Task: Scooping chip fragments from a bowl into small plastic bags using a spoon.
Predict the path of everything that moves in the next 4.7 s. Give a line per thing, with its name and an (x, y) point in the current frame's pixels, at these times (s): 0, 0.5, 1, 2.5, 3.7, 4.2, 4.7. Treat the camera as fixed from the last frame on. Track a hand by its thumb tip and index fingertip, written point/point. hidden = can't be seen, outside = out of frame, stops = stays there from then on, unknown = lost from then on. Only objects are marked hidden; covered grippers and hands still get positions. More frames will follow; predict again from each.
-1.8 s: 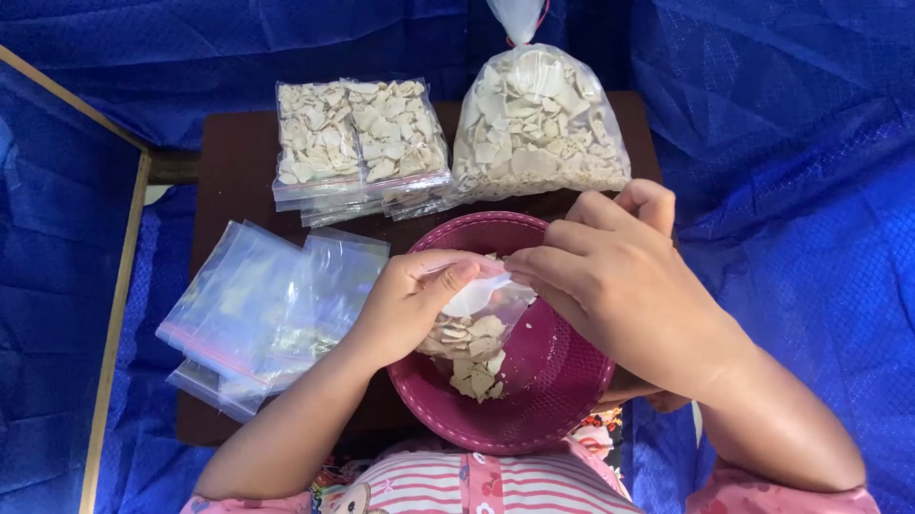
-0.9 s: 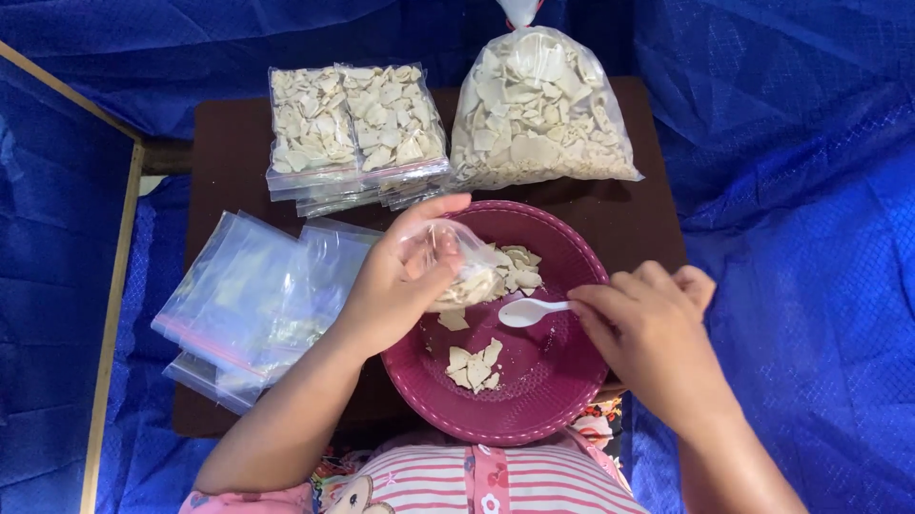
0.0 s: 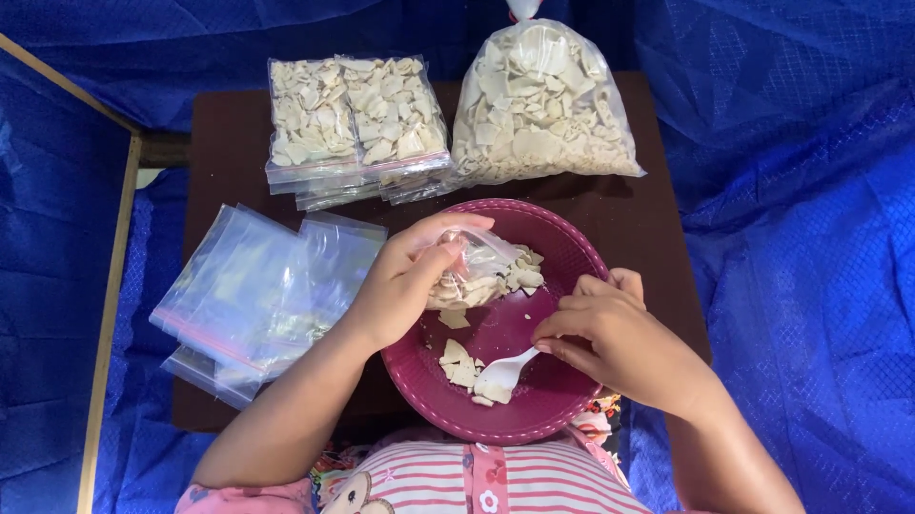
white plastic spoon: (515, 364) (509, 371) (505, 367) (531, 246) (518, 317) (506, 357) (513, 372)
small zip bag partly filled with chips: (469, 271) (472, 276) (472, 270) (465, 303) (485, 277) (482, 277) (484, 295)
left hand: (454, 242)/(489, 228) (472, 250)/(488, 237) (471, 244)/(487, 235) (485, 296)/(491, 234) (479, 258)/(506, 262) (472, 252)/(493, 248) (485, 276)/(507, 246)
right hand: (537, 349)/(537, 352) (536, 349)/(538, 355) (534, 347)/(538, 351) (581, 229)/(573, 236) (543, 316)/(548, 313) (529, 346)/(535, 346) (543, 359)/(544, 361)

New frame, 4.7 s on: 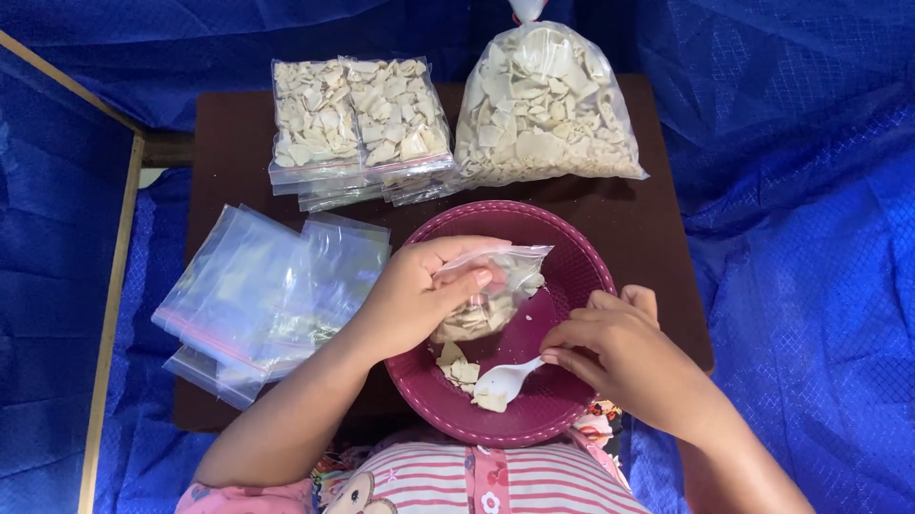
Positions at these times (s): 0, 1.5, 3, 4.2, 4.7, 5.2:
white plastic spoon: (515, 374) (531, 268) (496, 291) (602, 224) (526, 336) (522, 331)
small zip bag partly filled with chips: (486, 297) (482, 309) (473, 298) (498, 273) (471, 226) (486, 235)
left hand: (487, 278)/(509, 248) (492, 293)/(508, 258) (488, 263)/(511, 263) (493, 291)/(510, 238) (478, 249)/(482, 198) (494, 271)/(498, 217)
right hand: (545, 361)/(546, 363) (570, 256)/(576, 263) (508, 301)/(533, 278) (674, 226)/(678, 228) (567, 338)/(565, 327) (575, 336)/(554, 328)

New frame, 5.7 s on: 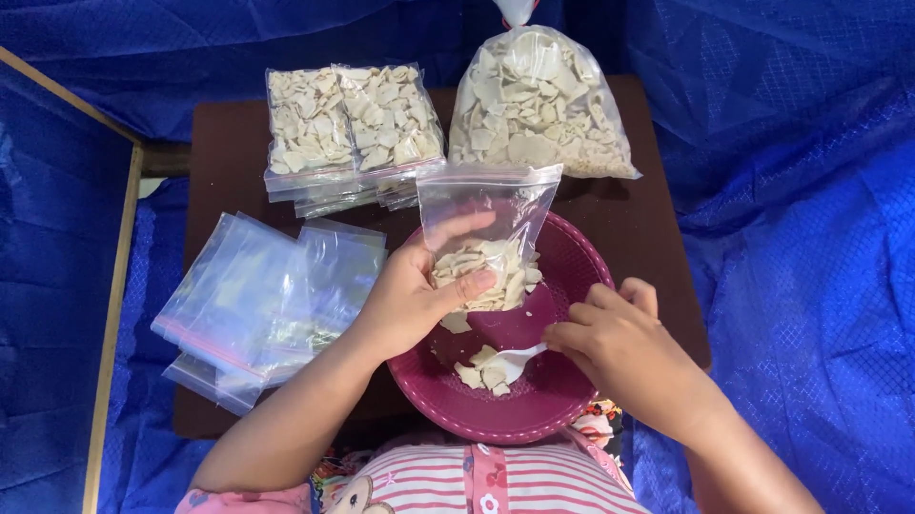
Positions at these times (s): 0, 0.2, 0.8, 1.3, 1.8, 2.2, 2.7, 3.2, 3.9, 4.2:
white plastic spoon: (519, 357) (516, 365) (550, 345) (595, 291) (576, 273) (557, 270) (508, 294) (508, 285) (523, 283) (669, 213)
small zip bag partly filled with chips: (483, 243) (482, 245) (491, 257) (493, 307) (487, 300) (487, 304) (479, 305) (477, 307) (497, 300) (475, 244)
left hand: (491, 282)/(494, 222) (485, 271)/(495, 221) (488, 287)/(494, 224) (498, 286)/(521, 268) (498, 305)/(499, 246) (499, 309)/(504, 257) (499, 287)/(508, 263) (494, 280)/(509, 272) (513, 348)/(518, 271) (487, 279)/(479, 208)
right hand: (556, 344)/(549, 346) (547, 353)/(543, 358) (602, 330)/(585, 332) (663, 282)/(642, 279) (642, 263)/(622, 262) (622, 268)/(609, 263) (539, 296)/(543, 305) (558, 304)/(532, 274) (556, 291)/(568, 277) (720, 232)/(727, 215)

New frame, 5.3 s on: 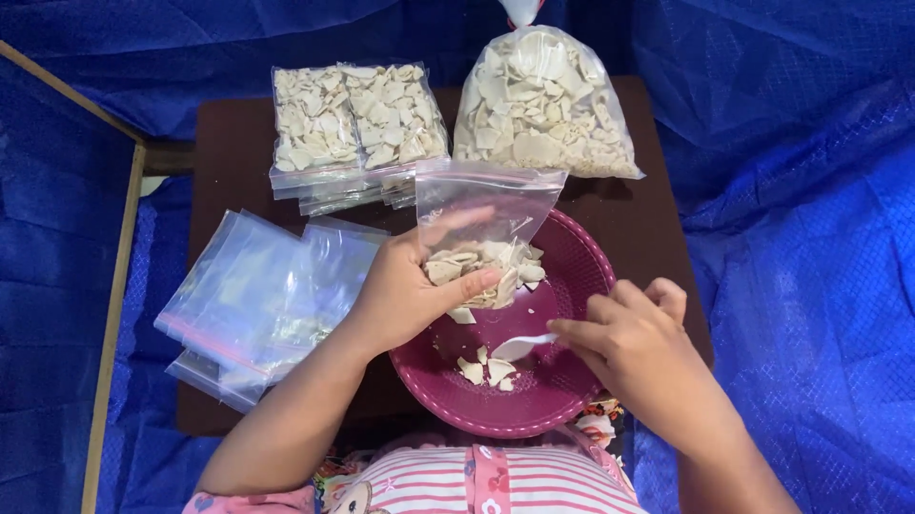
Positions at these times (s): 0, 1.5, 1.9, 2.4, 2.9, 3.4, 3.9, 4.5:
white plastic spoon: (526, 343) (511, 344) (507, 364) (606, 313) (594, 289) (574, 264) (539, 294) (513, 302)
small zip bag partly filled with chips: (482, 240) (483, 243) (486, 244) (499, 306) (484, 309) (490, 305) (491, 308) (484, 308)
left hand: (495, 278)/(495, 212) (499, 282)/(498, 219) (499, 282)/(494, 206) (503, 320)/(526, 287) (491, 275)/(512, 266) (499, 305)/(501, 234) (501, 302)/(505, 242) (501, 288)/(504, 248)
right hand: (565, 345)/(555, 333) (540, 336)/(535, 337) (546, 351)/(533, 352) (664, 312)/(636, 296) (654, 292)/(633, 276) (633, 269)/(614, 258) (585, 302)/(569, 292) (520, 314)/(550, 307)

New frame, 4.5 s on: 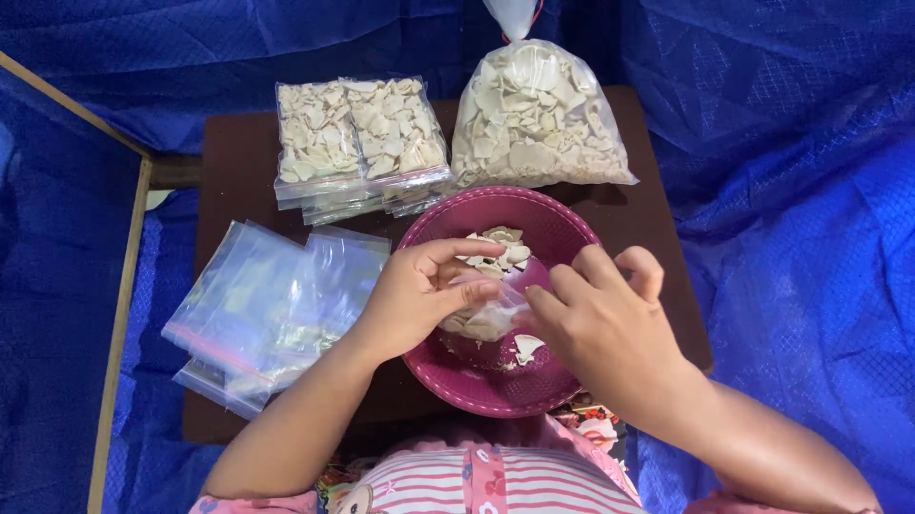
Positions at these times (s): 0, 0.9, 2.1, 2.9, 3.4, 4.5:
white plastic spoon: (512, 306) (550, 255) (536, 279) (526, 340) (509, 343) (580, 306)
small zip bag partly filled with chips: (483, 311) (508, 284) (455, 222) (488, 248) (486, 249) (493, 309)
left hand: (500, 291)/(503, 253) (508, 333)/(509, 246) (480, 267)/(462, 195) (492, 297)/(497, 227) (492, 295)/(492, 221) (491, 285)/(511, 269)
right hand: (518, 317)/(548, 310) (623, 258)/(608, 242) (571, 284)/(574, 278) (567, 335)/(561, 325) (542, 322)/(544, 323) (639, 290)/(627, 290)

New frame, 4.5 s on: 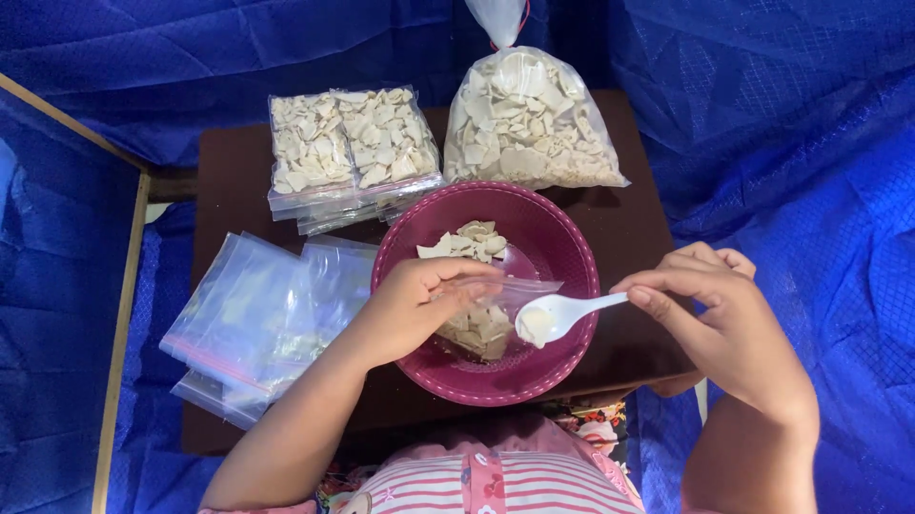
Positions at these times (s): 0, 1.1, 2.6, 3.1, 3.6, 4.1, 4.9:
white plastic spoon: (572, 310) (514, 303) stops
small zip bag partly filled with chips: (486, 316) (481, 315) (472, 297) (468, 264) (476, 270) (487, 288) (490, 291)
left hand: (483, 291)/(503, 275) (488, 315)/(491, 255) (463, 275)/(473, 255) (447, 238)/(441, 200) (442, 252)/(461, 230) (485, 269)/(484, 260) (485, 277)/(483, 277)
right hand: (631, 293)/(619, 293) (561, 310)/(539, 297) (502, 302)/(488, 288) (509, 245)/(510, 245) (517, 248)/(509, 256) (512, 269)/(496, 273) (508, 273)/(493, 272)

